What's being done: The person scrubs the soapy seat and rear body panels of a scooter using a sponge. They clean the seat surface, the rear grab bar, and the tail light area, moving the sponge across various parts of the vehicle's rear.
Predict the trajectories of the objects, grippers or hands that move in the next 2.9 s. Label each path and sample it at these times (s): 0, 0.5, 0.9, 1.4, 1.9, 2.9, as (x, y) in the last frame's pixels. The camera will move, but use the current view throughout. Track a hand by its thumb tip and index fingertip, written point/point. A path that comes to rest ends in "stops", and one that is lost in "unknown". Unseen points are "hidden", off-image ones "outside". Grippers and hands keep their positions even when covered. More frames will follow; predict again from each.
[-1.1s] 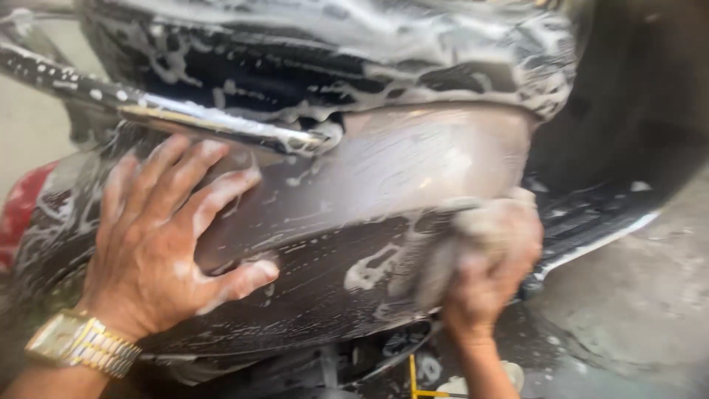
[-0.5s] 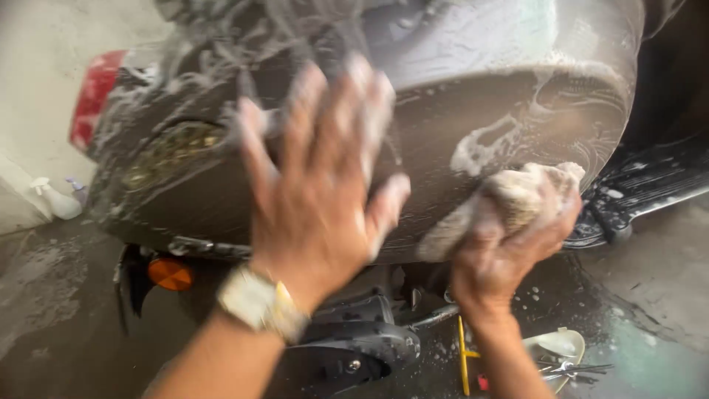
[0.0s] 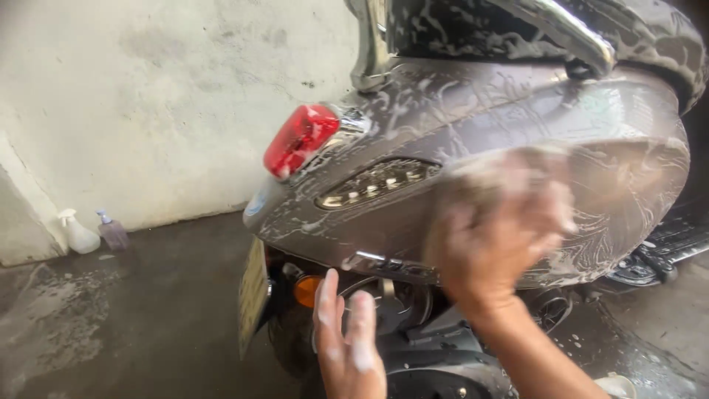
soapy beige sponge: (493, 194) (330, 177) (388, 111) (356, 124) (368, 120) (330, 138)
left hand: (366, 303)/(332, 275) (291, 284)/(282, 263) (311, 289)/(298, 270) (349, 191)/(301, 143) (390, 120)/(360, 94) (356, 116)/(327, 95)
right hand: (472, 201)/(526, 184) (327, 194)/(306, 152) (354, 105)/(369, 99) (324, 151)/(333, 110) (483, 12)/outside (453, 30)/(495, 54)

